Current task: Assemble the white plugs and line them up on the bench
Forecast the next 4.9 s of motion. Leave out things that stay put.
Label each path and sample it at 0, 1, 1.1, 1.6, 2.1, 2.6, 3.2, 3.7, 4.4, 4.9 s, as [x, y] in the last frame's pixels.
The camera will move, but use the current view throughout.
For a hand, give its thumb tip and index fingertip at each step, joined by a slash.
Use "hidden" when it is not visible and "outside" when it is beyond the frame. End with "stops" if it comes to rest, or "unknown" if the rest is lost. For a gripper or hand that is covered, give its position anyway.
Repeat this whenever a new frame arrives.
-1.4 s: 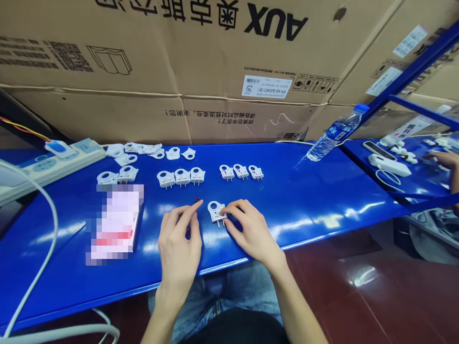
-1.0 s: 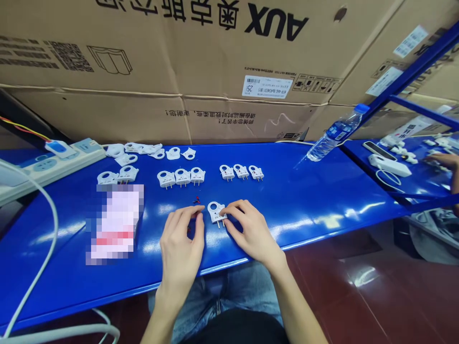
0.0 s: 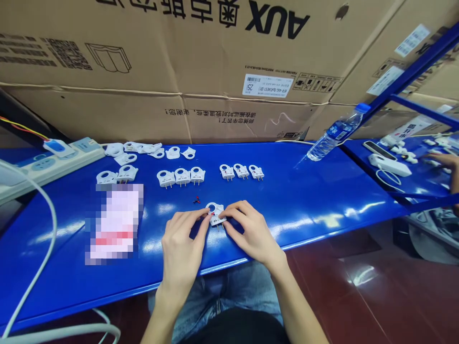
white plug with ring: [215, 213] [216, 212] [216, 210] [215, 190] [210, 173] stops
white plug with ring: [197, 175] [197, 175] [197, 175] [197, 175] [197, 175] [196, 186] [213, 209] [211, 214] stops
left hand: [209, 216]/[211, 213] [212, 215]/[210, 215] [208, 214]/[207, 214] [193, 217]/[198, 217] [191, 220]/[198, 217] [188, 222]/[197, 220] [195, 218]/[201, 214] [202, 217]/[206, 216] stops
right hand: [226, 220]/[218, 217] [227, 219]/[219, 216] [228, 218]/[220, 214] [224, 194]/[221, 192] [218, 176]/[213, 173] [199, 192]/[197, 186] [222, 215]/[215, 212] [223, 220]/[214, 220] stops

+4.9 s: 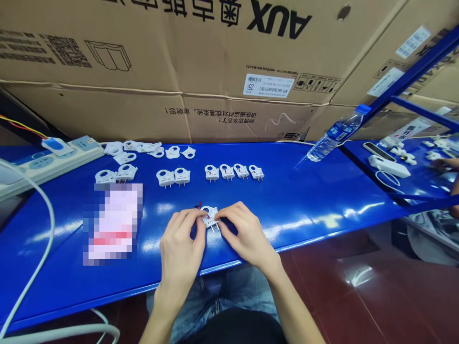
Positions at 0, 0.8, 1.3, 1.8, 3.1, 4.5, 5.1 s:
white plug with ring: [209, 216] [210, 218] [211, 215] [211, 214] [210, 208] [194, 173] [197, 172]
white plug with ring: [182, 176] [182, 176] [182, 176] [182, 176] [182, 176] [182, 176] [213, 208]
left hand: [200, 217]/[208, 216] [204, 215]/[207, 213] [205, 216]/[210, 214] [204, 216]/[208, 214] [192, 218]/[199, 205] [194, 217]/[198, 212] [200, 215]/[197, 213]
right hand: [221, 221]/[212, 221] [219, 223]/[211, 225] [222, 220]/[212, 222] [221, 221]/[212, 221] [218, 218]/[213, 219] [190, 184]/[185, 181] [223, 215]/[216, 211]

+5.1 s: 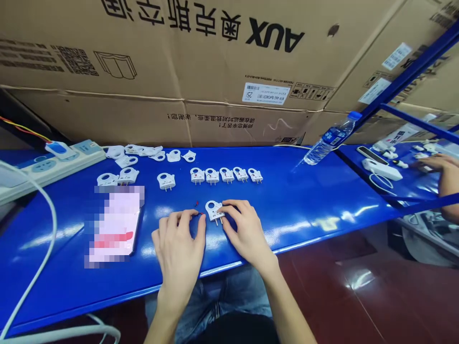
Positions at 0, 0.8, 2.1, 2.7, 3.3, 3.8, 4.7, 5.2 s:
left hand: [201, 216]/[198, 215] [203, 216]/[205, 217] [196, 220]/[203, 211] [200, 217]/[203, 218] [207, 218]/[209, 217] stops

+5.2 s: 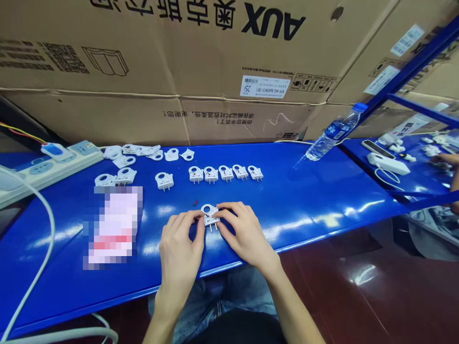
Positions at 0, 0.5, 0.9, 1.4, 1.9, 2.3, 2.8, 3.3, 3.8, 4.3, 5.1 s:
white plug with ring: [210, 214] [210, 214] [207, 202] [185, 173] [174, 175] [178, 175] stops
white plug with ring: [164, 180] [164, 180] [164, 180] [164, 180] [164, 180] [160, 183] [217, 205] [213, 211] stops
left hand: [202, 217]/[206, 217] [202, 217]/[207, 216] [194, 218]/[193, 206] [195, 222]/[197, 214] [196, 222]/[197, 220] [194, 220]/[196, 216] [192, 219]/[196, 210] [195, 219]/[197, 215] [199, 218]/[203, 215] stops
right hand: [219, 222]/[211, 216] [219, 222]/[211, 216] [215, 209]/[211, 204] [183, 178]/[183, 176] [168, 187]/[165, 181] [165, 185]/[165, 184] [225, 212]/[222, 208] [223, 219]/[216, 214] [223, 218]/[216, 214] stops

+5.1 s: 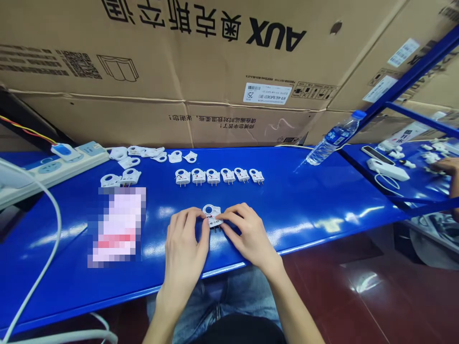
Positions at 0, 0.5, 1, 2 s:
white plug with ring: [212, 215] [214, 213] [213, 214] [160, 180]
left hand: [205, 219]/[207, 218] [202, 221]/[212, 213] [202, 219]/[207, 215] [192, 222]/[190, 218]
right hand: [222, 222]/[215, 218] [223, 221]/[216, 217] [220, 221]/[216, 217] [167, 184]/[166, 179]

